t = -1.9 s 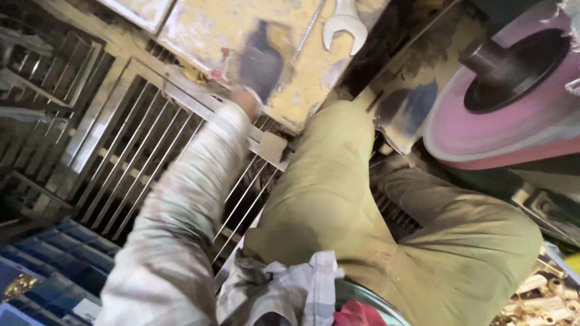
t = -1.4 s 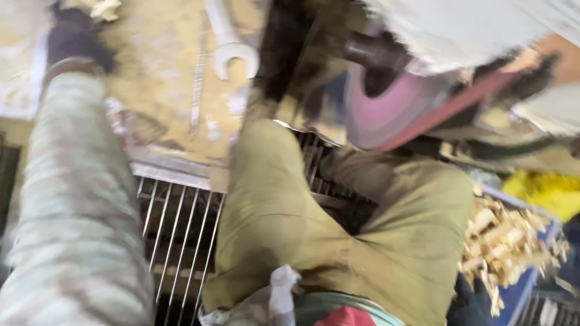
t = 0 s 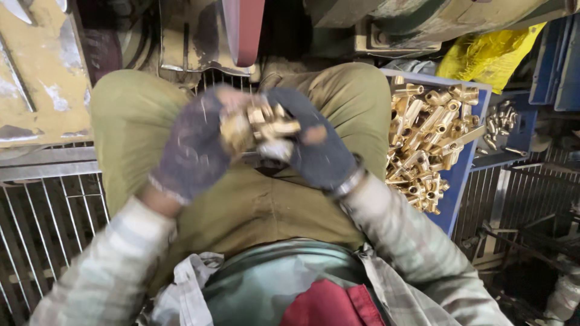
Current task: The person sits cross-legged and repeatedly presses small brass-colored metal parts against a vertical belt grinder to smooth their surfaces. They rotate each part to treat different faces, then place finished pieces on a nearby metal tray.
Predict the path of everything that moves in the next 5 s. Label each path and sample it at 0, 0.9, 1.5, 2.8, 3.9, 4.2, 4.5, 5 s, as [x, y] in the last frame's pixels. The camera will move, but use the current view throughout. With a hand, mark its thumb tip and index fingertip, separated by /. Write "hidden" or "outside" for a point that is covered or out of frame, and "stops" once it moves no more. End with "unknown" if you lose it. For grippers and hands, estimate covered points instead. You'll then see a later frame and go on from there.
brass tap fitting: [268, 124] [241, 97] [238, 84] [253, 89] [239, 82] [266, 124] [265, 141] [240, 73]
worn yellow cloth pad: [233, 131] [223, 85] [218, 80] [229, 94] [224, 97] [216, 96] [230, 154] [206, 88]
left hand: [245, 127]/[249, 107] [227, 81]/[225, 72] [217, 109]/[222, 82] [241, 97]/[237, 74] [232, 98]/[229, 87] [212, 105]/[224, 95] [239, 159]/[231, 120] [214, 84]/[209, 66]
right hand: [256, 151]/[260, 99] [236, 105]/[232, 93] [231, 80]/[227, 83] [249, 116]/[259, 69] [239, 87]/[235, 73] [274, 149]/[276, 101] [268, 159]/[281, 125] [247, 77]/[255, 55]

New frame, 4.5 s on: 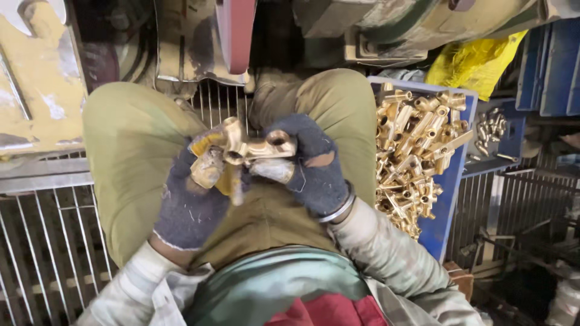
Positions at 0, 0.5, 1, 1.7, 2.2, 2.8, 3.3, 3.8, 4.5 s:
brass tap fitting: [252, 148] [226, 78] [214, 78] [220, 92] [229, 81] [214, 71] [218, 73] [229, 89] [257, 129]
worn yellow cloth pad: [216, 161] [192, 94] [194, 96] [195, 118] [194, 90] [204, 96] [198, 96] [199, 113] [212, 128]
left hand: [225, 166]/[217, 126] [199, 90]/[195, 72] [200, 97]/[194, 88] [187, 94]/[194, 93] [199, 97]/[198, 75] [186, 87]/[187, 75] [184, 100]/[187, 86] [200, 123]/[197, 97] [212, 130]/[213, 101]
right hand: [254, 165]/[268, 131] [234, 82]/[241, 60] [219, 82]/[228, 68] [226, 99]/[235, 82] [261, 83]/[263, 66] [242, 53]/[241, 65] [244, 54]/[246, 67] [266, 78]/[263, 79] [266, 147]/[269, 101]

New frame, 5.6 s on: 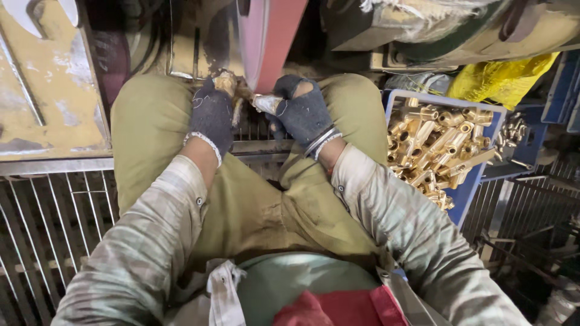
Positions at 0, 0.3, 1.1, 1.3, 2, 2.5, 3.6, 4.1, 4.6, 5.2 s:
brass tap fitting: [246, 94] [266, 97] [259, 88] [261, 90] [290, 109] [257, 97] [258, 90] [302, 152] [270, 96] [264, 95]
worn yellow cloth pad: [230, 94] [230, 97] [241, 106] [244, 107] [248, 117] [229, 111] [232, 101] [235, 159] [231, 109] [230, 103]
left hand: [230, 111]/[230, 92] [227, 105]/[226, 99] [237, 99]/[234, 81] [236, 99]/[231, 86] [255, 121]/[247, 94] [219, 105]/[220, 89] [222, 108]/[222, 88] [245, 157]/[243, 123] [230, 90]/[231, 79] [224, 96]/[225, 87]
right hand: [257, 101]/[265, 102] [270, 115]/[270, 79] [281, 78]/[272, 68] [283, 72]/[275, 78] [307, 115]/[313, 83] [275, 84]/[268, 70] [273, 85]/[269, 80] [310, 175]/[328, 113] [273, 108]/[281, 70] [267, 97]/[272, 76]

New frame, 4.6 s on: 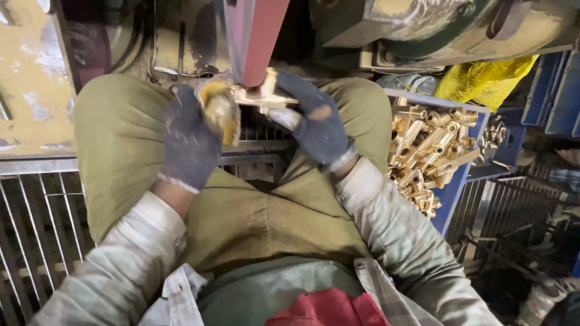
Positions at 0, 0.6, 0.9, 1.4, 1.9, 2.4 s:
brass tap fitting: [261, 96] [256, 96] [257, 96] [253, 92] [255, 90] [293, 189]
worn yellow cloth pad: [221, 109] [221, 103] [224, 109] [226, 104] [228, 101] [239, 157]
left hand: [220, 89]/[221, 78] [215, 96]/[216, 87] [235, 104]/[225, 84] [227, 95]/[223, 84] [230, 94]/[232, 92] [235, 158]/[248, 127]
right hand: [264, 109]/[273, 70] [259, 97]/[264, 76] [278, 96]/[269, 77] [269, 78]/[263, 88] [271, 73]/[272, 91] [304, 223]/[327, 164]

